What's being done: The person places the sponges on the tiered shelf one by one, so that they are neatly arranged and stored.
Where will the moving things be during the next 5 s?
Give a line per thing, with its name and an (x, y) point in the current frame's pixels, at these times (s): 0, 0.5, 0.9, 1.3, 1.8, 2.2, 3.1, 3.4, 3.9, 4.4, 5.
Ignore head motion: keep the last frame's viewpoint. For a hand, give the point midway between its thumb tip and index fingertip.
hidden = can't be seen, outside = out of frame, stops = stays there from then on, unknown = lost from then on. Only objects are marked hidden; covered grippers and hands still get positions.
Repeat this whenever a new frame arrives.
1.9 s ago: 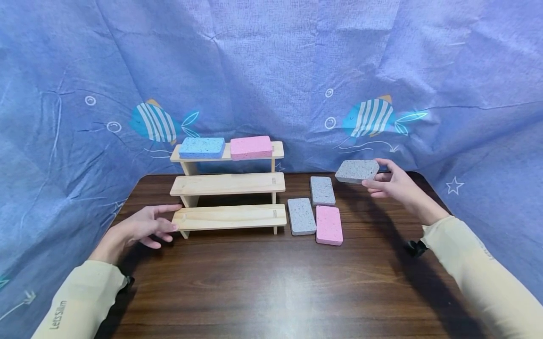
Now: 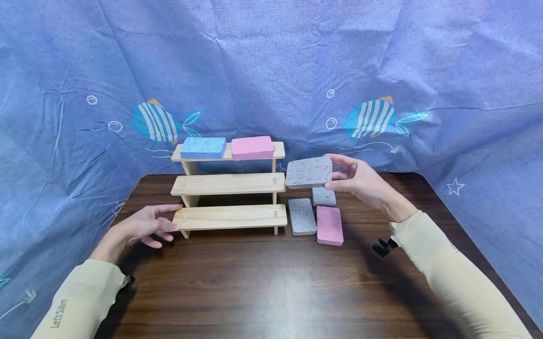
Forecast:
gray speckled sponge: (309, 172) (281, 178) (252, 182) (236, 176) (221, 178) (216, 179) (213, 180) (209, 180) (206, 180) stops
right hand: (325, 171) (298, 177) (268, 180) (253, 175) (235, 174) (230, 176) (229, 178) (225, 179) (222, 178) stops

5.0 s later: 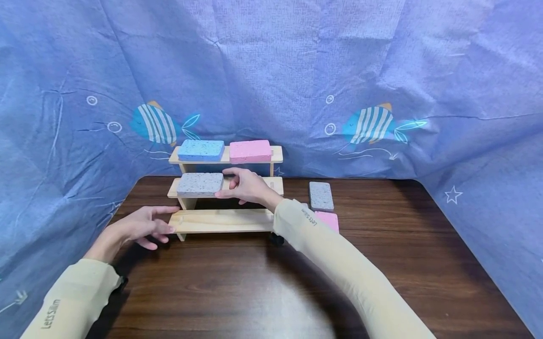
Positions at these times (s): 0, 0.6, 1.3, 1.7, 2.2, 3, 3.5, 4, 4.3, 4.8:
pink sponge: (329, 221) (329, 221) (329, 221) (329, 221) (329, 221) (329, 221) (328, 246) (327, 251) (327, 249) (326, 245)
right hand: (217, 183) (225, 183) (270, 186) (303, 182) (320, 193) (332, 211) (342, 226) (337, 240) stops

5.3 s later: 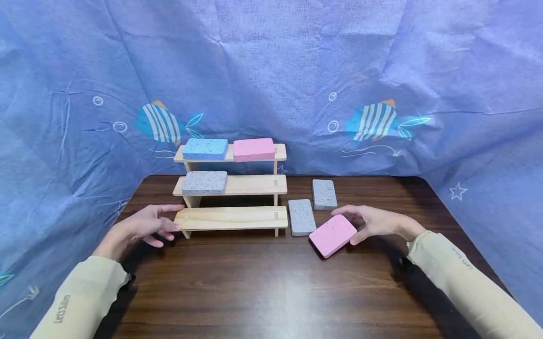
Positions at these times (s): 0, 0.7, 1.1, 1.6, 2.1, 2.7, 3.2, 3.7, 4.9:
pink sponge: (333, 235) (334, 228) (336, 222) (331, 209) (317, 198) (303, 196) (293, 189) (286, 187) (263, 180)
right hand: (343, 230) (342, 221) (343, 213) (340, 202) (328, 191) (313, 187) (303, 181) (294, 179) (272, 173)

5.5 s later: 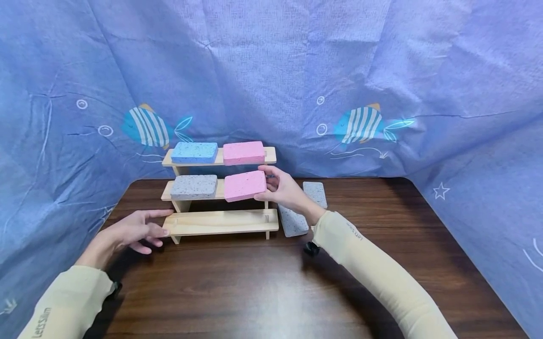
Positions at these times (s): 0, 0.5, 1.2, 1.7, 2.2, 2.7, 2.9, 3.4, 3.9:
right hand: (256, 183) (255, 184) (255, 183) (254, 183) (255, 182) (259, 180) (271, 175) (307, 184) (316, 194)

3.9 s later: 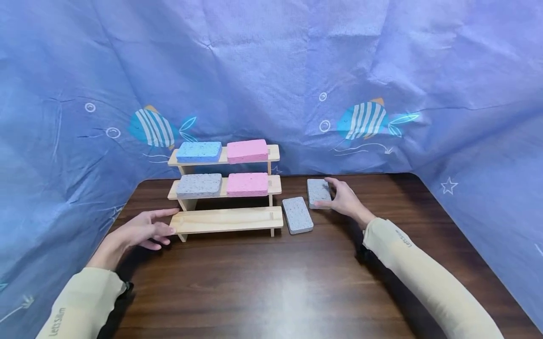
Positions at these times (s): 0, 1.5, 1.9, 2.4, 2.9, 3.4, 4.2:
gray speckled sponge: (319, 192) (318, 186) (319, 186) (320, 187) (324, 186) (328, 184) (321, 173)
right hand: (320, 191) (327, 191) (329, 192) (332, 194) (335, 190) (341, 187) (340, 178)

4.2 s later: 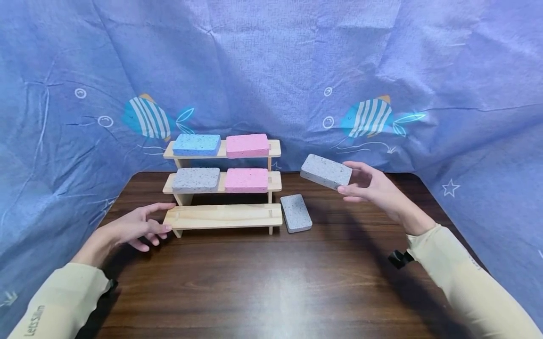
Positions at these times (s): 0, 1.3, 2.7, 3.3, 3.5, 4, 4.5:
gray speckled sponge: (326, 172) (280, 181) (228, 210) (205, 216) (197, 215) (197, 216) (194, 218)
right hand: (343, 177) (299, 183) (243, 208) (217, 214) (210, 214) (207, 217) (205, 218)

